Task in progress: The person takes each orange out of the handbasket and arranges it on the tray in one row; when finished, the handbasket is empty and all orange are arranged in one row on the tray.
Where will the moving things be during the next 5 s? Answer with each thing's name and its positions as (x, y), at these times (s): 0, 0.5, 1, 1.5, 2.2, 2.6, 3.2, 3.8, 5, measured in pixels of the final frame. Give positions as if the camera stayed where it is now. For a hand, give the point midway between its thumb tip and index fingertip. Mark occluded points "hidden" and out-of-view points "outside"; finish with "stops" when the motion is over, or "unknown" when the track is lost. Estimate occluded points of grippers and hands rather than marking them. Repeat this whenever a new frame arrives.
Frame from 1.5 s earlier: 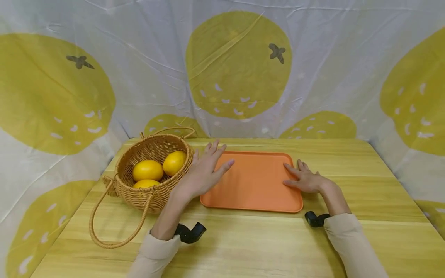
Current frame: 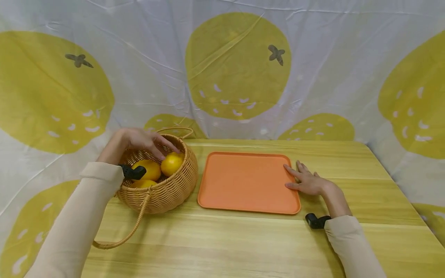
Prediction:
orange: (172, 164) (172, 165) (172, 165) (170, 166) (172, 165) (170, 164) (165, 150) (178, 139) (222, 160)
left hand: (168, 157) (170, 161) (170, 160) (169, 163) (172, 162) (170, 161) (161, 150) (175, 136) (221, 156)

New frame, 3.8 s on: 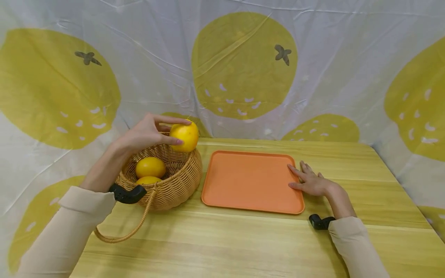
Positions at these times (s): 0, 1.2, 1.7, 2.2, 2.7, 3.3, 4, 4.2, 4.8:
orange: (184, 136) (227, 159) stops
left hand: (181, 134) (226, 155) (224, 151) stops

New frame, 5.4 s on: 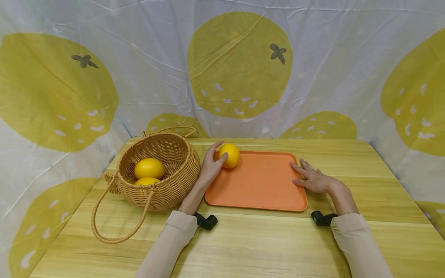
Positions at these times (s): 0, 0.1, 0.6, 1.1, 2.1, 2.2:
left hand: (221, 147) (221, 148) (222, 148) (229, 135) (177, 79) (169, 85)

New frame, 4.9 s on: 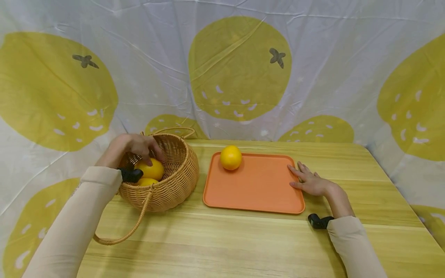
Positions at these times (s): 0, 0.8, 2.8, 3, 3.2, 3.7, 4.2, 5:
orange: (149, 170) (152, 169) (164, 165) (164, 165) (166, 164) (163, 164) (161, 160) (179, 128)
left hand: (153, 164) (154, 164) (164, 161) (165, 160) (165, 159) (164, 161) (163, 156) (174, 122)

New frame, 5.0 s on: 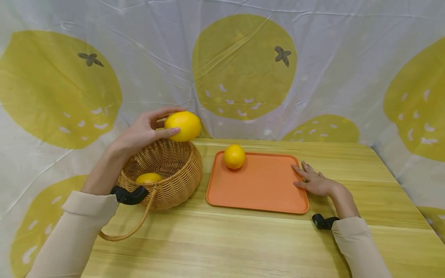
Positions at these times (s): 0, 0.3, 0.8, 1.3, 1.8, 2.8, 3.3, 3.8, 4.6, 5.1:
orange: (183, 127) (204, 129) (250, 151) (262, 154) (253, 158) (247, 156) stops
left hand: (178, 121) (200, 123) (248, 146) (259, 149) (249, 152) (244, 152) stops

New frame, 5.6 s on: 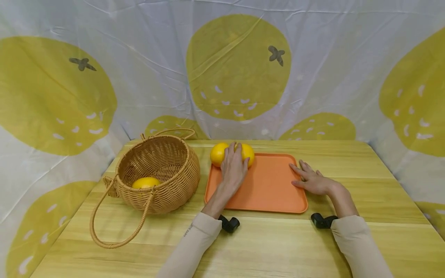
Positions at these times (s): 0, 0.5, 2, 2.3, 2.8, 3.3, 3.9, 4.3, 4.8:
orange: (146, 184) (146, 184) (146, 184) (146, 184) (149, 183) (151, 184) (162, 174) (164, 174) (167, 168)
left hand: (241, 150) (237, 127) (160, 156) (155, 174) (152, 183) (154, 185) (165, 169) (167, 168) (167, 162)

